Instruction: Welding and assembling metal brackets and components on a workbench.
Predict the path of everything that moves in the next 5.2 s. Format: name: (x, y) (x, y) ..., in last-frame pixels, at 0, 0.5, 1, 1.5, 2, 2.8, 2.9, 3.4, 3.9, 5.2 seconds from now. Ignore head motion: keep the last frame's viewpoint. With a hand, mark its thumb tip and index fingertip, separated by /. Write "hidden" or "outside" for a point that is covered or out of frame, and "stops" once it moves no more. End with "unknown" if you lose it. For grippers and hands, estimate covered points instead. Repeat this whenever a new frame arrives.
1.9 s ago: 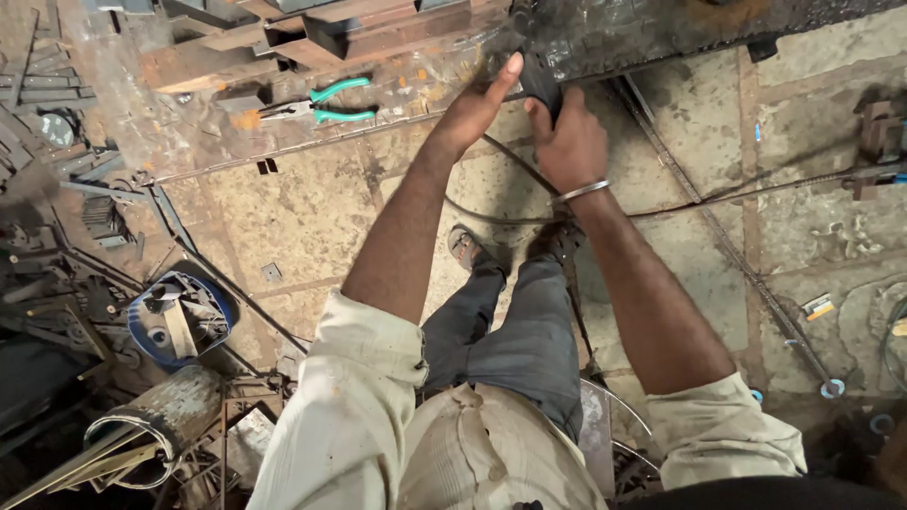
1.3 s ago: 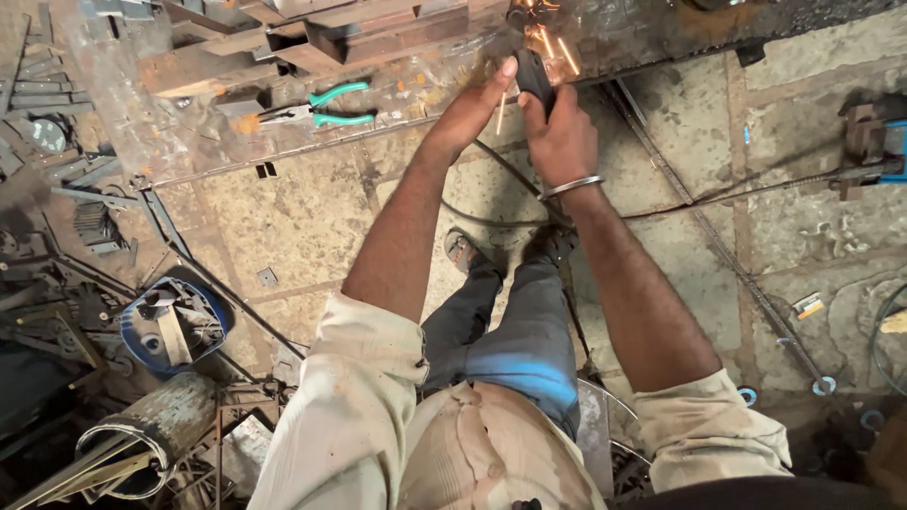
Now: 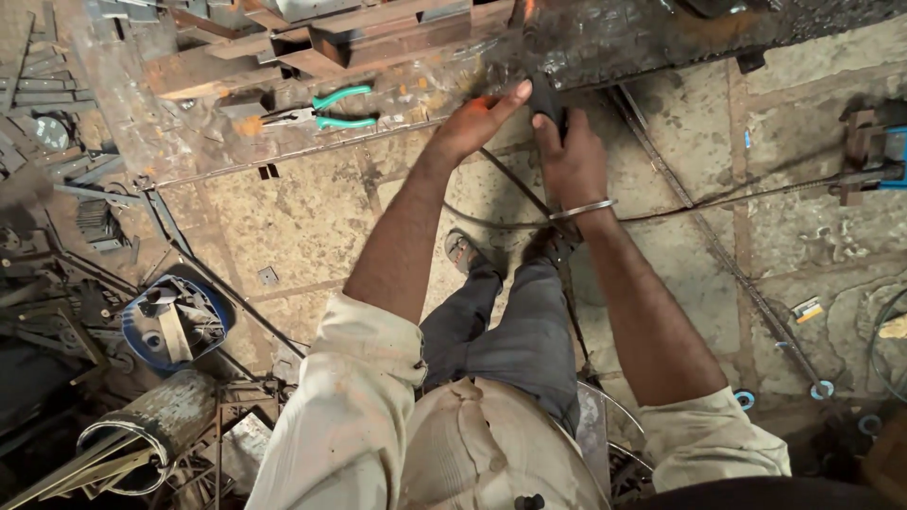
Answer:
black welding torch: (543, 93) (539, 81) (536, 79) (538, 81) (540, 81) (539, 83) (539, 83) (536, 82) (540, 84) (582, 94)
left hand: (524, 90)/(507, 99) (520, 77)/(514, 89) (519, 79)/(515, 92) (521, 81)/(516, 94) (523, 81)/(513, 101) (522, 84)/(510, 102) (522, 86)/(512, 103) (520, 85)/(509, 108) (523, 85)/(511, 103) (556, 97)/(506, 110)
right hand: (537, 117)/(561, 122) (535, 103)/(561, 103) (536, 103)/(559, 105) (536, 105)/(552, 115) (537, 104)/(548, 112) (538, 107)/(555, 116) (538, 107)/(556, 115) (536, 108)/(553, 114) (539, 108)/(556, 112) (580, 116)/(575, 122)

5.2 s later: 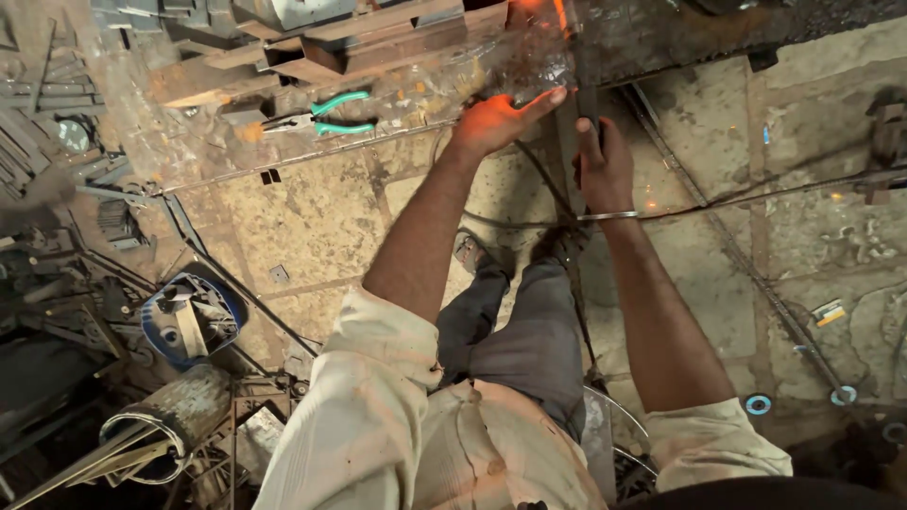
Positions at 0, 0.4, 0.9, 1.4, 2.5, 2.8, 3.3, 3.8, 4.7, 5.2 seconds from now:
black welding torch: (585, 96) (573, 92) (569, 87) (570, 88) (573, 88) (569, 88) (635, 97) outside (571, 90) (471, 221)
left hand: (558, 101)/(509, 112) (556, 102)/(506, 114) (561, 91)/(549, 80) (553, 95)/(516, 132) (551, 95)/(506, 112) (553, 97)/(504, 114) (541, 105)/(514, 102) (440, 253)/(429, 237) (330, 251)/(316, 243) (321, 204)/(327, 190)
right hand: (582, 119)/(579, 125) (574, 112)/(567, 138) (568, 108)/(562, 136) (570, 107)/(563, 134) (573, 105)/(562, 130) (571, 105)/(560, 120) (629, 133)/(612, 155) outside/(863, 221) (561, 106)/(574, 122) (470, 246)/(454, 213)

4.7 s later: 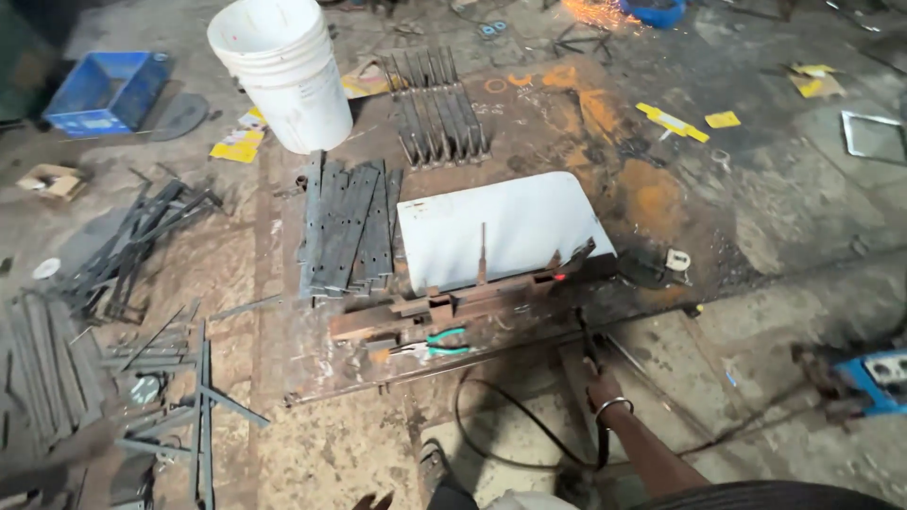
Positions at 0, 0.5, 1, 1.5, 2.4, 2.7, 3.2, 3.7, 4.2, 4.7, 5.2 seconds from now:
black welding torch: (591, 351) (538, 408) outside outside (300, 253) (334, 266) (321, 264) (317, 288) (296, 340) (320, 401) (325, 328)
left hand: (399, 497)/(379, 494) (409, 443)/(409, 432) (318, 477)/(333, 454) (247, 464)/(267, 442) (260, 303)/(276, 303) (253, 306)/(265, 303) (285, 279)/(298, 279) (277, 275)/(290, 279) (301, 250)/(312, 253) (301, 257)/(312, 258) (269, 273)/(281, 270)
right hand: (588, 361)/(597, 372) (586, 424)/(560, 413) outside outside (332, 280)/(350, 291) (352, 302)/(376, 296) (329, 320)/(351, 308) (316, 336)/(331, 347) (295, 387)/(305, 397) (318, 440)/(318, 457) (336, 378)/(363, 393)

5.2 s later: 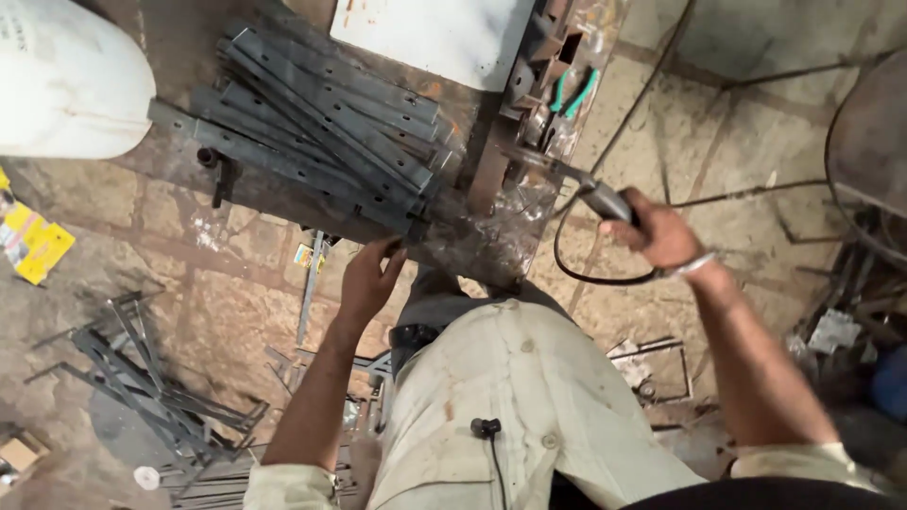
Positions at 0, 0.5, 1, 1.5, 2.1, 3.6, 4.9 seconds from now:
black welding torch: (602, 200) (449, 39) (449, 39) (452, 31) hidden (447, 41) (447, 41)
white plastic bucket: (71, 82) (71, 82) (71, 82) (71, 82) hidden outside outside
left hand: (404, 251)/(398, 236) (387, 352)/(376, 340) (358, 321)/(352, 312) (341, 294)/(337, 285) (392, 189)/(380, 191) outside outside
right hand: (603, 226)/(622, 208) (469, 59)/(481, 26) (458, 56)/(480, 43) (471, 48)/outside (538, 264)/(543, 246) outside (5, 73)/outside

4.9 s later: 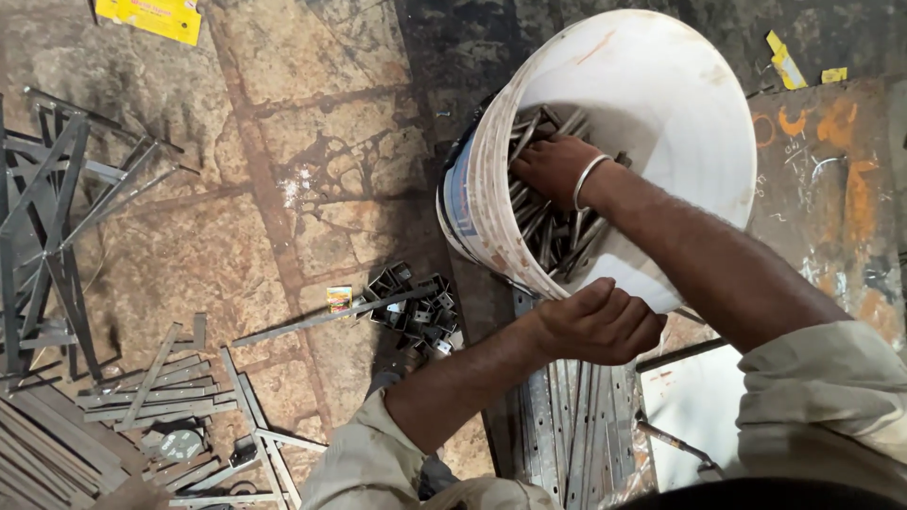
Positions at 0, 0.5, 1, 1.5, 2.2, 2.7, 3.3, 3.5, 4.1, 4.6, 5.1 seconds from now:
white plastic bucket: (602, 163) (600, 162) (588, 149) (554, 160) (505, 204) stops
bundle of short steel rods: hidden (554, 185) (633, 170) (791, 382) outside outside outside outside outside outside outside
left hand: (660, 315)/(626, 318) (660, 313)/(626, 313) (660, 306)/(629, 299) (679, 420)/(685, 360) outside outside outside outside outside outside outside
right hand: (538, 189)/(516, 164) (561, 222)/(534, 175) (637, 188)/(621, 144) (742, 426)/(791, 378) outside outside outside outside outside outside outside

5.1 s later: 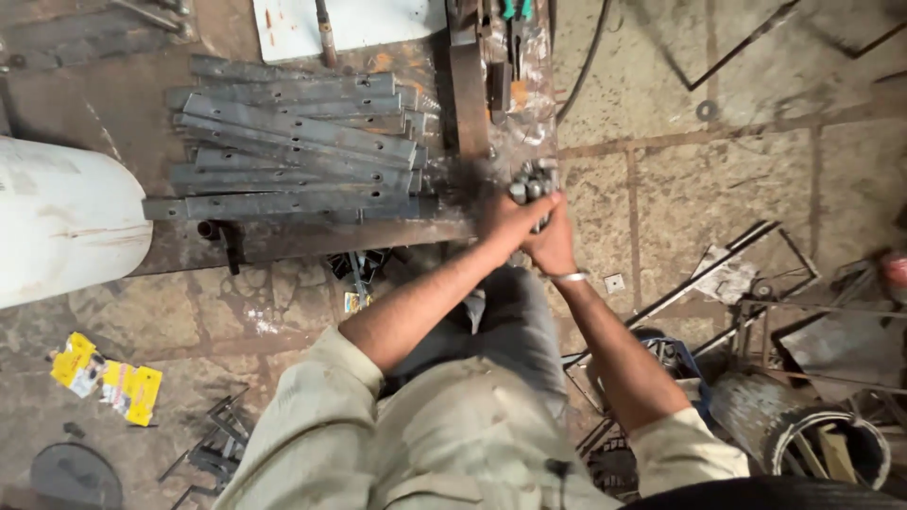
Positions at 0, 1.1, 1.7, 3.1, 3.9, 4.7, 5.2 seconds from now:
bundle of short steel rods: (534, 188) outside outside outside outside hidden hidden
left hand: (554, 197)/(543, 197) (634, 99)/(631, 125) outside (648, 89)/(642, 114) outside outside outside
right hand: (511, 225)/(542, 192) (818, 28)/(783, 32) outside outside outside outside (753, 89)/(743, 59)

